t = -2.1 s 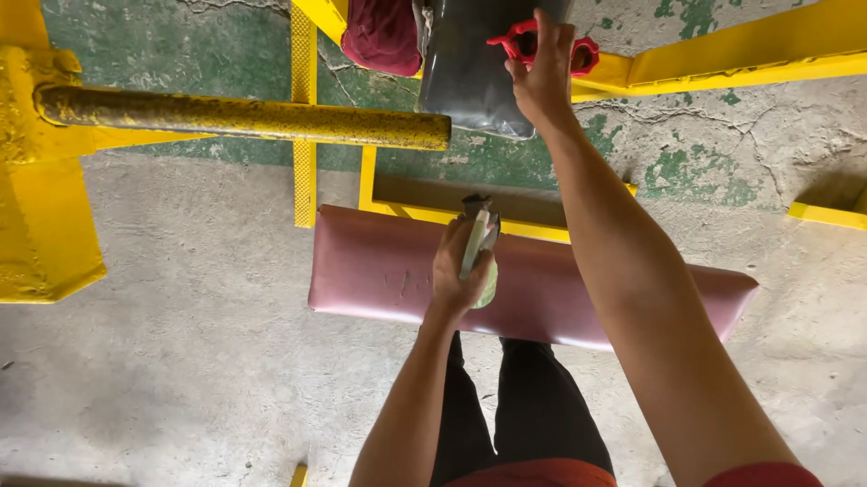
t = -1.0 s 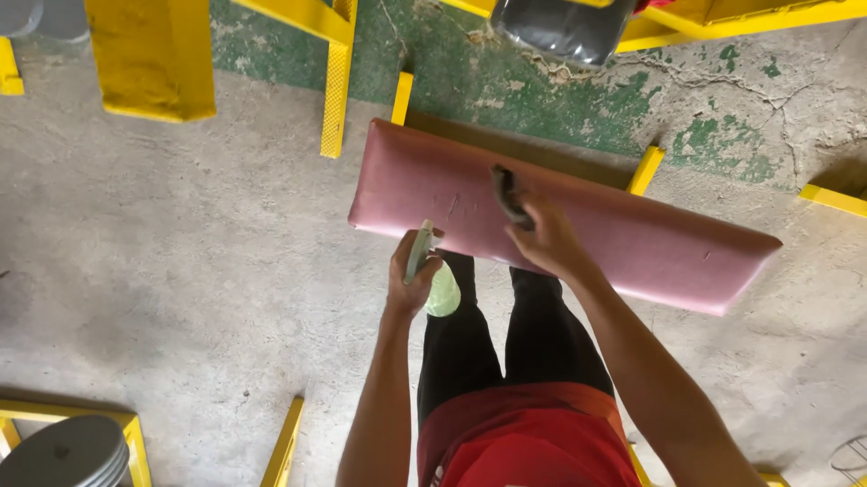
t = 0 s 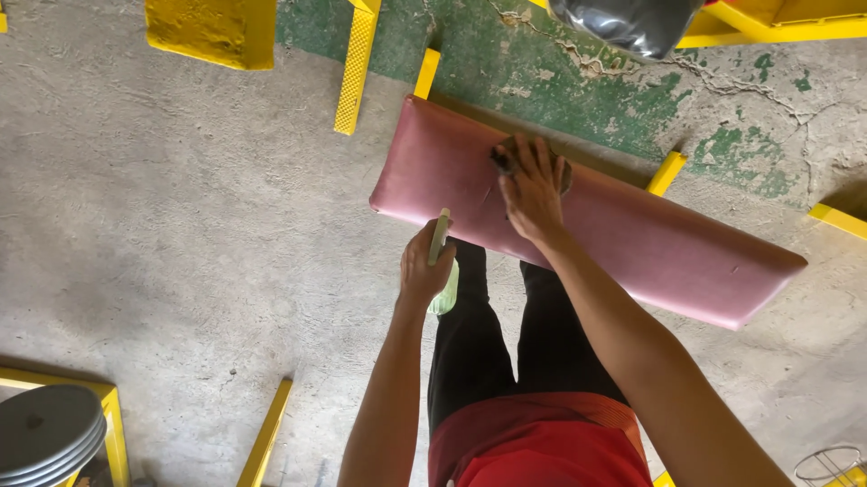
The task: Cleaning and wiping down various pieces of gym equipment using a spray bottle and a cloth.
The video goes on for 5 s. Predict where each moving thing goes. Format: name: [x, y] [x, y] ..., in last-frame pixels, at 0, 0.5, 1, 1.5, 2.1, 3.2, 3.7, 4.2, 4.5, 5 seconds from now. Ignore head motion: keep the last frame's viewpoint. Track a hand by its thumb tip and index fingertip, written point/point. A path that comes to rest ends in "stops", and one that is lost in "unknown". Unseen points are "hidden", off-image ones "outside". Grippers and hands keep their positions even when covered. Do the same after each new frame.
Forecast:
pale green spray bottle: [442, 268] [407, 261] [425, 248] [493, 253] [543, 286] [515, 188] [529, 183] [532, 190] [526, 191] [445, 148]
dark grey cloth: [530, 164] [432, 171] [619, 208] [601, 181] [604, 182] [630, 108] [630, 154] [639, 149] [645, 147] [602, 108]
pink padded bench with yellow legs: [576, 219] [576, 219] [576, 219] [574, 222] [582, 223] [551, 122] [562, 129] [576, 129] stops
left hand: [443, 248]/[448, 229] [403, 247]/[404, 227] [425, 231]/[428, 206] [519, 227]/[517, 217] [550, 271]/[535, 218] [524, 165]/[496, 111] [536, 161]/[507, 106] [544, 165]/[516, 115] [543, 168]/[515, 116] [445, 120]/[421, 75]
right hand: [505, 172]/[502, 145] [408, 223]/[390, 205] [589, 207]/[601, 181] [592, 159]/[595, 167] [583, 159]/[583, 170] [593, 112]/[606, 89] [592, 198]/[592, 147] [614, 189]/[600, 149] [613, 193]/[603, 149] [569, 115]/[584, 85]

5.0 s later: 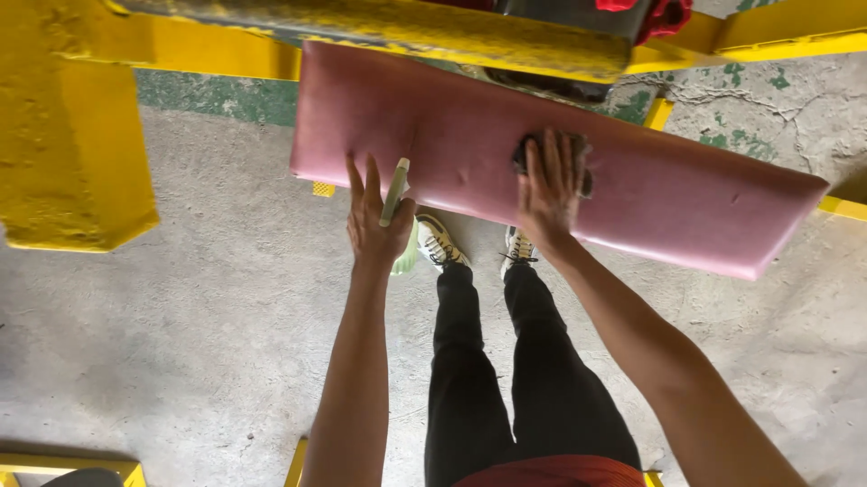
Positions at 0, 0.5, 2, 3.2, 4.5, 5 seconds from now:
pale green spray bottle: [401, 221] [376, 230] [563, 234] [625, 240] [576, 246] [569, 245]
dark grey cloth: [551, 161] [389, 98] [697, 170] [757, 248] [668, 233] [636, 159]
left hand: [396, 194]/[366, 157] [382, 198]/[364, 150] [577, 203]/[538, 150] [652, 222]/[625, 170] [595, 220]/[566, 177] [595, 217]/[566, 168]
right hand: [520, 172]/[529, 142] [373, 133]/[351, 102] [683, 151]/[694, 130] [742, 249]/[741, 239] [641, 251]/[637, 239] [612, 170]/[615, 138]

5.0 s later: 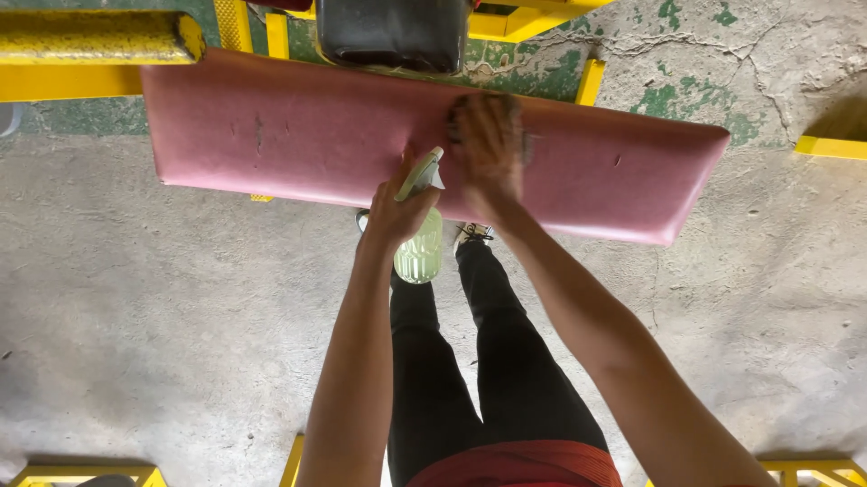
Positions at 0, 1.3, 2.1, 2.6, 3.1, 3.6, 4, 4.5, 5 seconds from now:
pale green spray bottle: [420, 227] [402, 301] [415, 290] [669, 327] [830, 306] outside outside outside outside
dark grey cloth: [488, 129] [480, 214] [516, 257] [782, 268] outside outside outside outside outside
left hand: [434, 195]/[412, 148] [406, 278]/[405, 252] [423, 287]/[426, 247] [687, 320]/[698, 283] [856, 298]/outside outside outside outside outside
right hand: [468, 143]/[460, 108] [488, 197]/[483, 197] [505, 262]/[517, 233] [780, 277]/[771, 246] outside outside outside outside outside

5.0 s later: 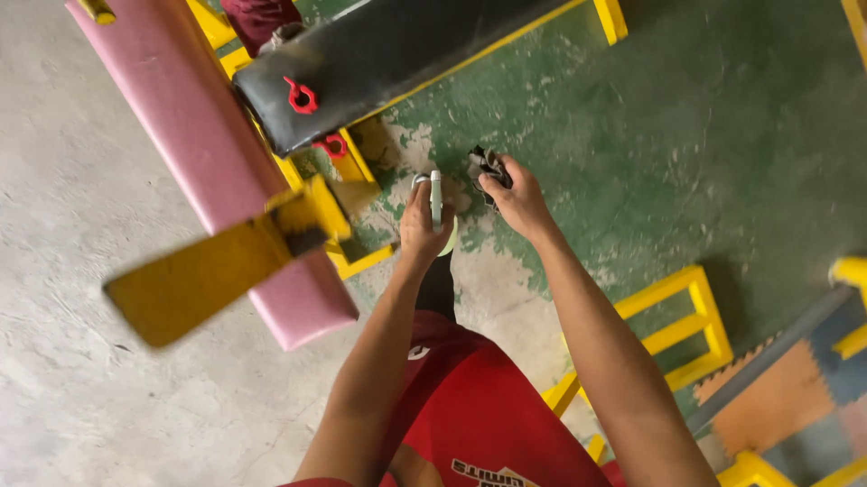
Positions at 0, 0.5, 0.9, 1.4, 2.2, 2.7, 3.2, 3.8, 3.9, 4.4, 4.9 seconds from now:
pale green spray bottle: [439, 211] [424, 79] [414, 107] [435, 60] [338, 72] [291, 99] [283, 114] [347, 112] [355, 112] [348, 94] [366, 88]
dark grey cloth: [489, 173] [463, 45] outside outside [330, 21] [326, 24] [326, 25] [290, 83] [274, 100] [364, 39] [275, 44]
red barbell collar: [302, 99] [302, 99] [302, 99] [302, 99] [302, 82] [246, 125] [234, 158] stops
left hand: [448, 203]/[435, 179] [429, 68]/[410, 45] [407, 89]/[393, 83] [433, 50]/[414, 44] [342, 74]/[310, 70] [278, 92]/[252, 105] [270, 110]/[239, 134] [344, 109]/[324, 107] [348, 107]/[331, 106] [348, 91]/[312, 93] [364, 81]/[322, 88]
right hand: [482, 176]/[486, 167] [457, 44]/[461, 45] [446, 0]/outside outside [330, 49]/[308, 35] [330, 52]/[307, 41] [334, 55]/[306, 39] [307, 108]/[289, 116] [287, 123]/[270, 130] [381, 65]/[357, 67] [283, 69]/[257, 61]

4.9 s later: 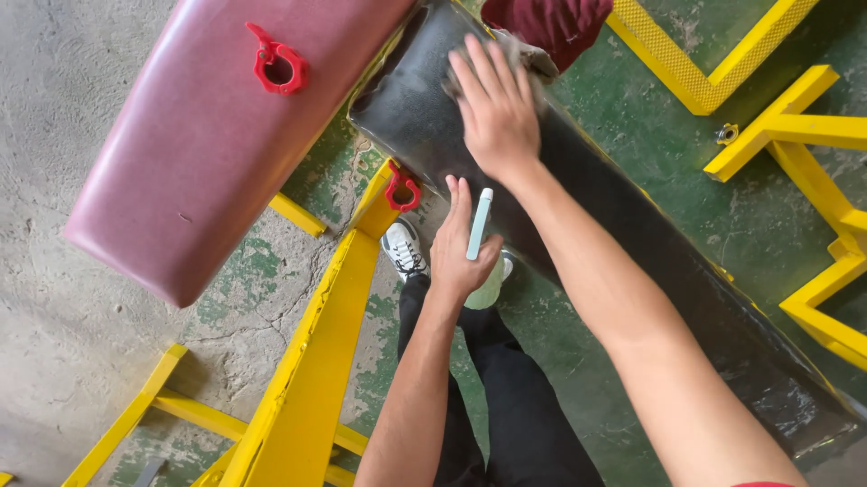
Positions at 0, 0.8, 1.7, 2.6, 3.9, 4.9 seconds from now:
pale green spray bottle: [481, 250] [471, 262] [540, 293] [635, 325] [640, 355] [712, 410]
dark grey cloth: [493, 76] [696, 250] [624, 291] [696, 261] [748, 342] [731, 378]
left hand: [489, 241]/[456, 178] [485, 248]/[470, 185] [541, 290]/[555, 219] [631, 321]/[668, 263] [630, 361]/[683, 320] [711, 411]/[739, 391]
right hand: [461, 99]/[456, 53] [688, 246]/[706, 234] [584, 304]/[594, 279] [662, 271]/[688, 243] [727, 332]/[754, 322] [705, 381]/[730, 369]

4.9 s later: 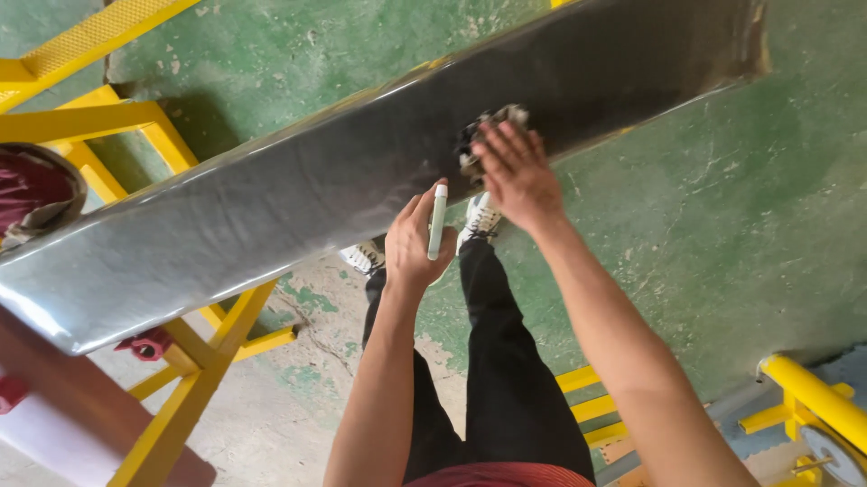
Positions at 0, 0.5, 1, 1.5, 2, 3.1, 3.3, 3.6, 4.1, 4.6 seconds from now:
pale green spray bottle: [438, 230] [457, 210] [406, 206] [405, 197] [500, 149] [655, 107] [659, 101] [649, 103] [562, 146] [532, 174]
dark grey cloth: [493, 139] [543, 58] [453, 65] [429, 51] [538, 18] outside outside [760, 41] [575, 68] [616, 9]
left hand: [442, 229]/[439, 183] [461, 205]/[437, 135] [412, 200]/[375, 130] [412, 183]/[384, 122] [506, 141]/[481, 81] [662, 99]/[652, 59] [668, 96]/[651, 53] [657, 95]/[651, 50] [573, 134]/[561, 114] [538, 161]/[527, 126]
right hand: [483, 170]/[475, 140] [514, 72]/[509, 48] [470, 74]/[463, 59] [412, 62]/[407, 67] [545, 37]/[542, 4] outside outside [741, 61]/[758, 41] [584, 97]/[551, 74] [633, 26]/outside

